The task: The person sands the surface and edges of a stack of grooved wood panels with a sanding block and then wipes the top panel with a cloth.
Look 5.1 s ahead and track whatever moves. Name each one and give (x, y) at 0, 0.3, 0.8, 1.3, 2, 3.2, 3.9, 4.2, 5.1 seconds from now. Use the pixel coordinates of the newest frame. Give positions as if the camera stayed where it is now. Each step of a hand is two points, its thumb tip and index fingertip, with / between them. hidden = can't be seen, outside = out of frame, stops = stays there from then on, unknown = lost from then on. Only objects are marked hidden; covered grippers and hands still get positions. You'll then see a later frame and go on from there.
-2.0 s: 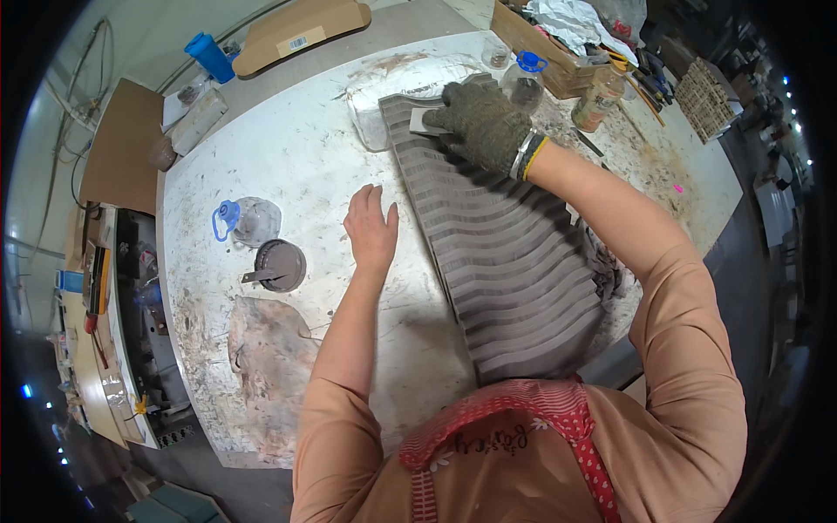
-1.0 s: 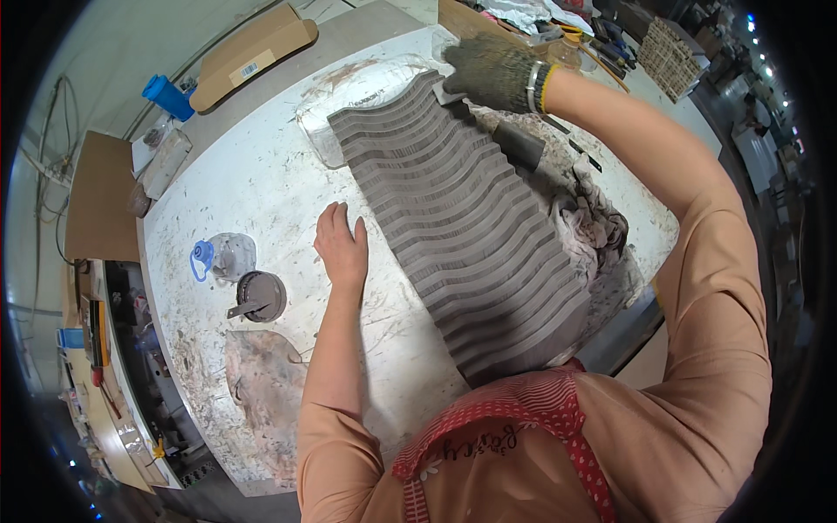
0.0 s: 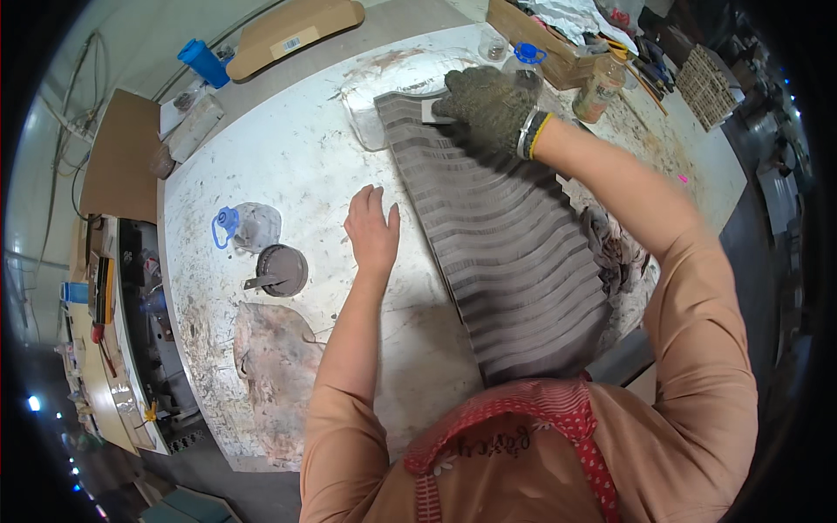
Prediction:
gray-white sanding block: (435, 111) (467, 102) (526, 80) (385, 110) (404, 90) (492, 73) (436, 89) (425, 97) (482, 57)
left hand: (394, 209)/(378, 189) (392, 211)/(377, 190) (387, 210)/(375, 189) (390, 190)/(373, 171) stops
right hand: (455, 119)/(448, 111) (487, 98)/(486, 97) (537, 92)/(532, 80) (408, 118)/(397, 107) (420, 106)/(412, 93) (519, 75)/(511, 73) (445, 98)/(438, 87) (442, 106)/(435, 95) (491, 68)/(485, 54)

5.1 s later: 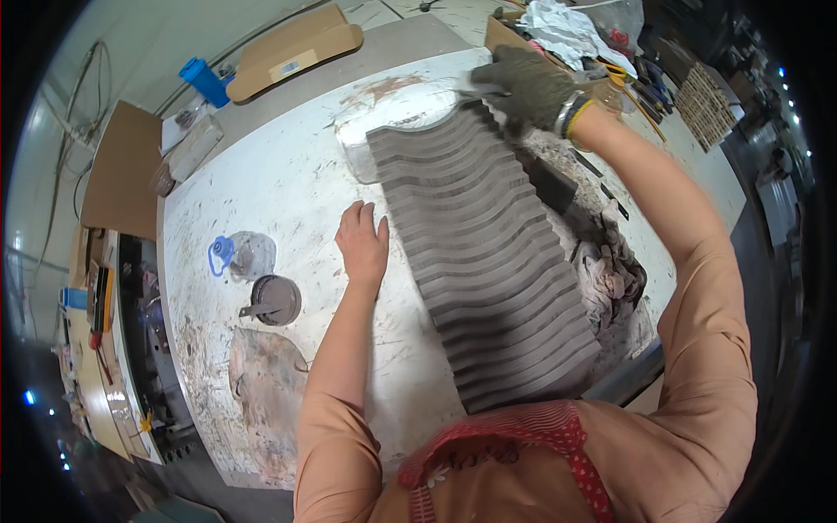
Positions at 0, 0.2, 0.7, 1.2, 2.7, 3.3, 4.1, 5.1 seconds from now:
gray-white sanding block: (476, 89) (380, 122) (406, 121) (428, 123) (415, 127) (449, 123) (412, 157) (458, 137)
right hand: (484, 100)/(479, 85) (403, 124)/(397, 114) (426, 136)/(422, 124) (444, 134)/(440, 123) (436, 144)/(431, 128) (462, 125)/(452, 116) (440, 179)/(429, 157) (473, 143)/(468, 137)

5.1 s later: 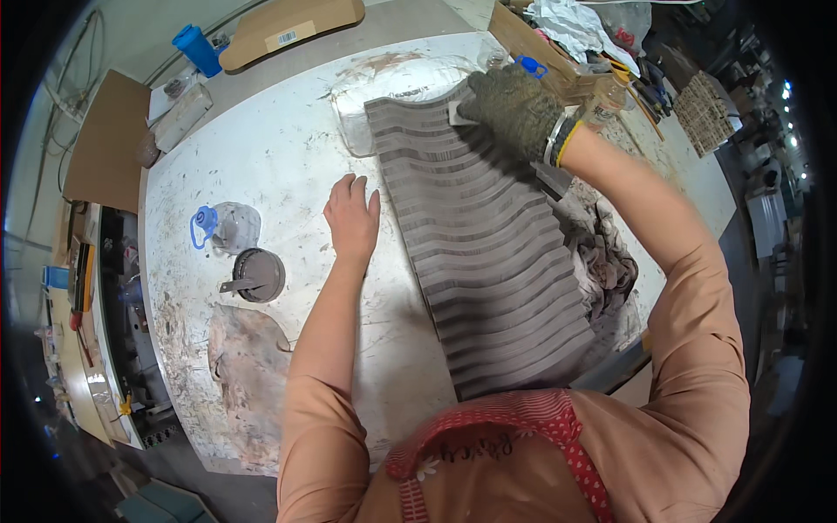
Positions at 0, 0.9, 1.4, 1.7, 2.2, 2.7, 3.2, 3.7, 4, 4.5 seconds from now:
gray-white sanding block: (460, 114) (464, 115) (473, 133) (481, 129) (457, 138) (429, 144) (443, 120) (417, 120) (414, 118) (426, 157)
right hand: (475, 121)/(470, 115) (499, 121)/(488, 114) (499, 141)/(493, 136) (513, 131)/(499, 125) (481, 145)/(476, 135) (455, 160)/(444, 143) (467, 133)/(449, 118) (441, 137)/(432, 121) (434, 138)/(426, 115) (450, 176)/(436, 155)

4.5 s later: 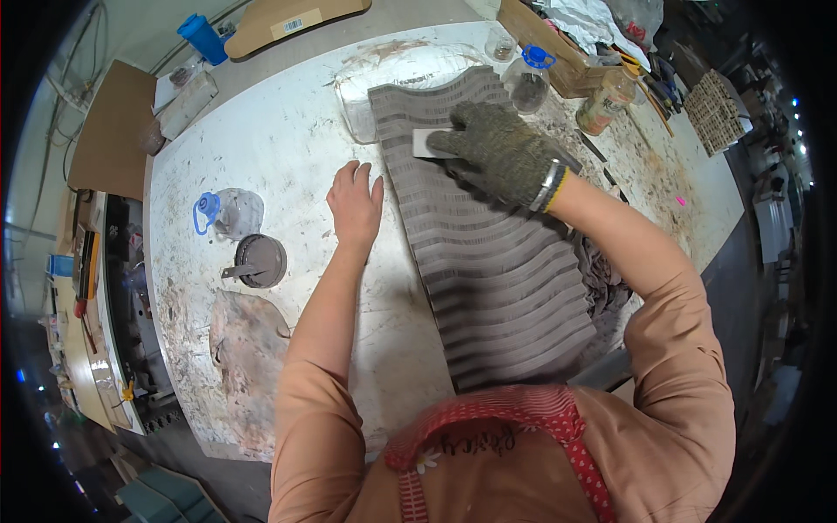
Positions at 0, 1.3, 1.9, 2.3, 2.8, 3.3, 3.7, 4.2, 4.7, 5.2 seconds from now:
gray-white sanding block: (429, 144) (530, 126) (494, 127) (453, 118) (471, 98) (512, 145) (485, 164) (429, 163) (504, 152) (422, 136)
right hand: (453, 164)/(439, 143) (550, 144)/(538, 107) (511, 131)/(494, 110) (479, 130)/(465, 104) (494, 116)/(480, 86) (535, 153)/(509, 128) (513, 168)/(485, 143) (443, 186)/(436, 140) (512, 166)/(513, 136) (432, 160)/(425, 137)

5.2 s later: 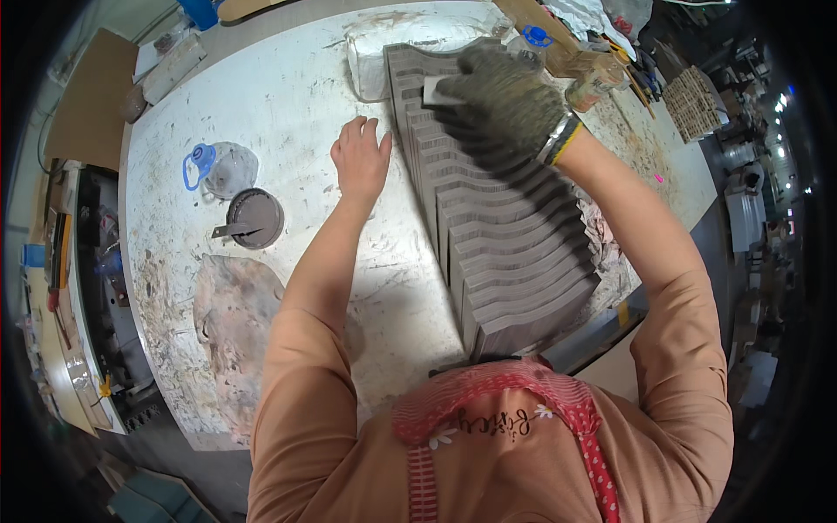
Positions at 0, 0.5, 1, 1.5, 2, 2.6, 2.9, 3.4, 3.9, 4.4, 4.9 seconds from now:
gray-white sanding block: (441, 90) (452, 111) (456, 140) (483, 148) (469, 162) (460, 134) (466, 136) (452, 166) (431, 146) (461, 138) (444, 116)
right hand: (449, 113)/(442, 92) (479, 123)/(466, 94) (481, 170)/(460, 144) (499, 147)/(484, 140) (499, 181)/(480, 150) (478, 165)/(462, 134) (486, 167)/(474, 134) (487, 162)/(454, 143) (462, 161)/(442, 142) (490, 120)/(453, 111) (476, 107)/(437, 97)

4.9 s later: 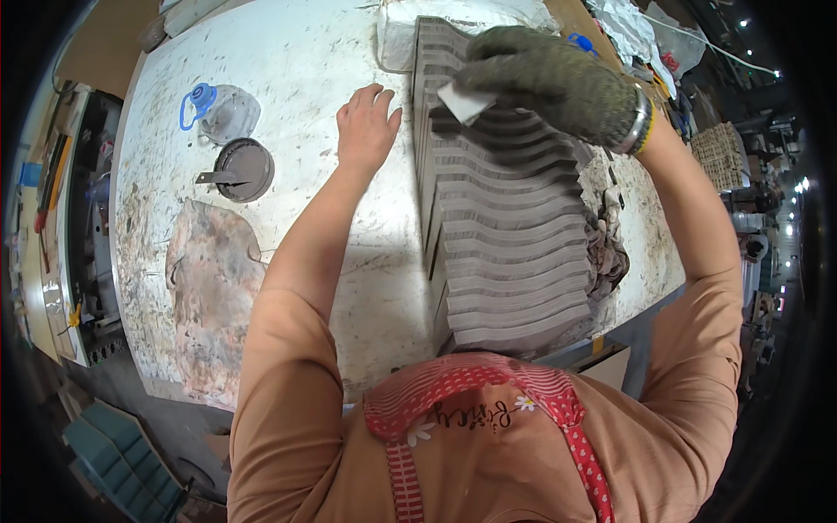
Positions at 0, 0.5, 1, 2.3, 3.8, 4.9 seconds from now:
gray-white sanding block: (466, 101) (590, 156) (628, 300) (477, 139) (503, 145) (558, 158)
left hand: (397, 113)/(390, 93) (393, 111)/(385, 92) (382, 119)/(368, 91) (463, 329)/(421, 274) (464, 334)/(426, 277) (459, 330)/(423, 276)
right hand: (503, 99)/(463, 78) (604, 181)/(603, 149) (635, 320)/(629, 294) (501, 160)/(485, 133) (518, 172)/(508, 145) (571, 174)/(562, 159)

